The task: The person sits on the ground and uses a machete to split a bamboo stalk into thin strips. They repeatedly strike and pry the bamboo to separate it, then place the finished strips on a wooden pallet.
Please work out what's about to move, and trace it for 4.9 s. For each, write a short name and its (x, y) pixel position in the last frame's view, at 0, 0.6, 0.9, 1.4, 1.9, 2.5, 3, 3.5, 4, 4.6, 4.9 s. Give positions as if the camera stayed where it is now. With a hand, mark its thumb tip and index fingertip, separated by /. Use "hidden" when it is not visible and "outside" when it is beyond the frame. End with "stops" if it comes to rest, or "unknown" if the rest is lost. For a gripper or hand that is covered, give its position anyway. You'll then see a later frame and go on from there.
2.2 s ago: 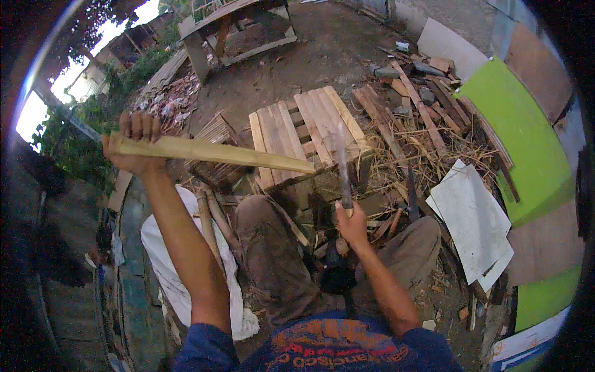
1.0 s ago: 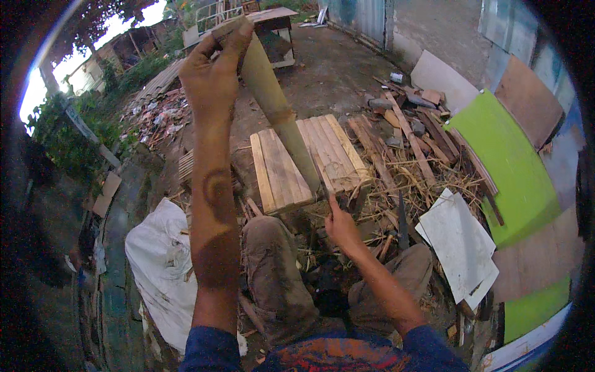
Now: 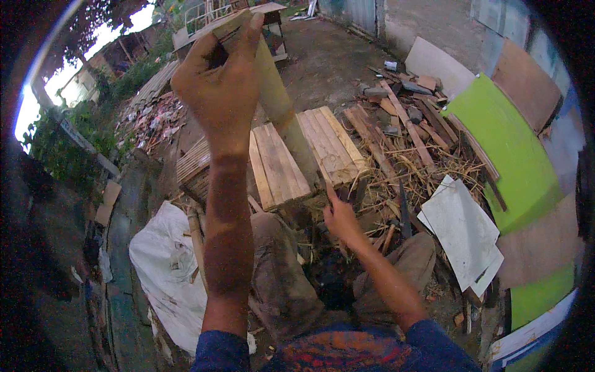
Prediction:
flat pale bamboo strip: (277, 107) (269, 187) (331, 195) (353, 222) (271, 116) (240, 144) (246, 182) (235, 183) (233, 170) (233, 153) (300, 181)
machete with wooden handle: (325, 181) (376, 191) (425, 183) (383, 152) (392, 173) (270, 132) (269, 172) (315, 198) (320, 201) (357, 225) (367, 237)
left hand: (252, 23)/(238, 23) (136, 194)/(147, 184) (199, 209)/(208, 204) (350, 177)/(347, 162) (186, 34)/(177, 29) (193, 123)/(189, 112) (172, 181)/(166, 164) (146, 182)/(148, 170) (134, 159)/(134, 149) (197, 134)/(197, 131) (264, 145)/(261, 146)
right hand: (327, 208)/(330, 182) (374, 192)/(368, 194) (413, 178)/(411, 180) (360, 190)/(366, 181) (383, 188)/(377, 189) (290, 187)/(292, 154) (301, 221)/(298, 206) (320, 214)/(323, 211) (328, 222)/(331, 215) (354, 240)/(354, 239) (360, 245)/(350, 249)

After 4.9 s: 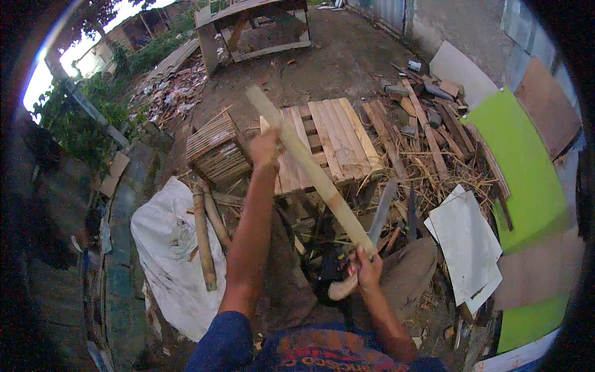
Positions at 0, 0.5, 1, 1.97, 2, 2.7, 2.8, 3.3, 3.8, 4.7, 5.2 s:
flat pale bamboo strip: (313, 171) (324, 175) (326, 168) (326, 170) (327, 169) (321, 161) (327, 160) (319, 150) (317, 142) (316, 138) (316, 137)
machete with wooden handle: (374, 237) (361, 233) (354, 228) (367, 250) (367, 250) (345, 246) (347, 249) (342, 242) (341, 237) stops
left hand: (280, 130)/(277, 130) (318, 152)/(306, 143) (324, 155)/(313, 138) (328, 166)/(316, 148) (329, 166)/(317, 147) (322, 163)/(313, 147) (326, 166)/(318, 150) (321, 159)/(313, 144) (319, 152)/(315, 137) (319, 150)/(312, 135) (325, 151)/(316, 134)
right hand: (366, 244)/(355, 247) (353, 246)/(346, 254) (346, 232)/(340, 238) (360, 257)/(367, 260) (358, 259)/(364, 262) (350, 229)/(348, 231) (346, 220)/(342, 225) (336, 202)/(332, 210) (333, 192)/(329, 201) (330, 184)/(326, 196) (331, 184)/(327, 197)

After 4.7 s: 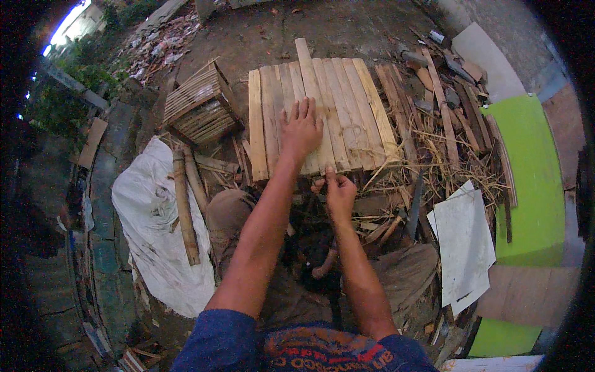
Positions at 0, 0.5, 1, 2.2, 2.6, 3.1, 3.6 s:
flat pale bamboo strip: (316, 105) (316, 104) (323, 114) (321, 136) (322, 124) (318, 121) (323, 122)
left hand: (318, 120)/(311, 99) (325, 121)/(316, 99) (306, 112)/(295, 95) (310, 105)/(300, 102) (324, 127)/(313, 106) stops
right hand: (328, 167)/(322, 179) (329, 167)/(323, 181) (347, 179)/(339, 189) (336, 222)/(333, 225) (335, 184)/(331, 197) (332, 185)/(329, 197) (331, 180)/(327, 192)

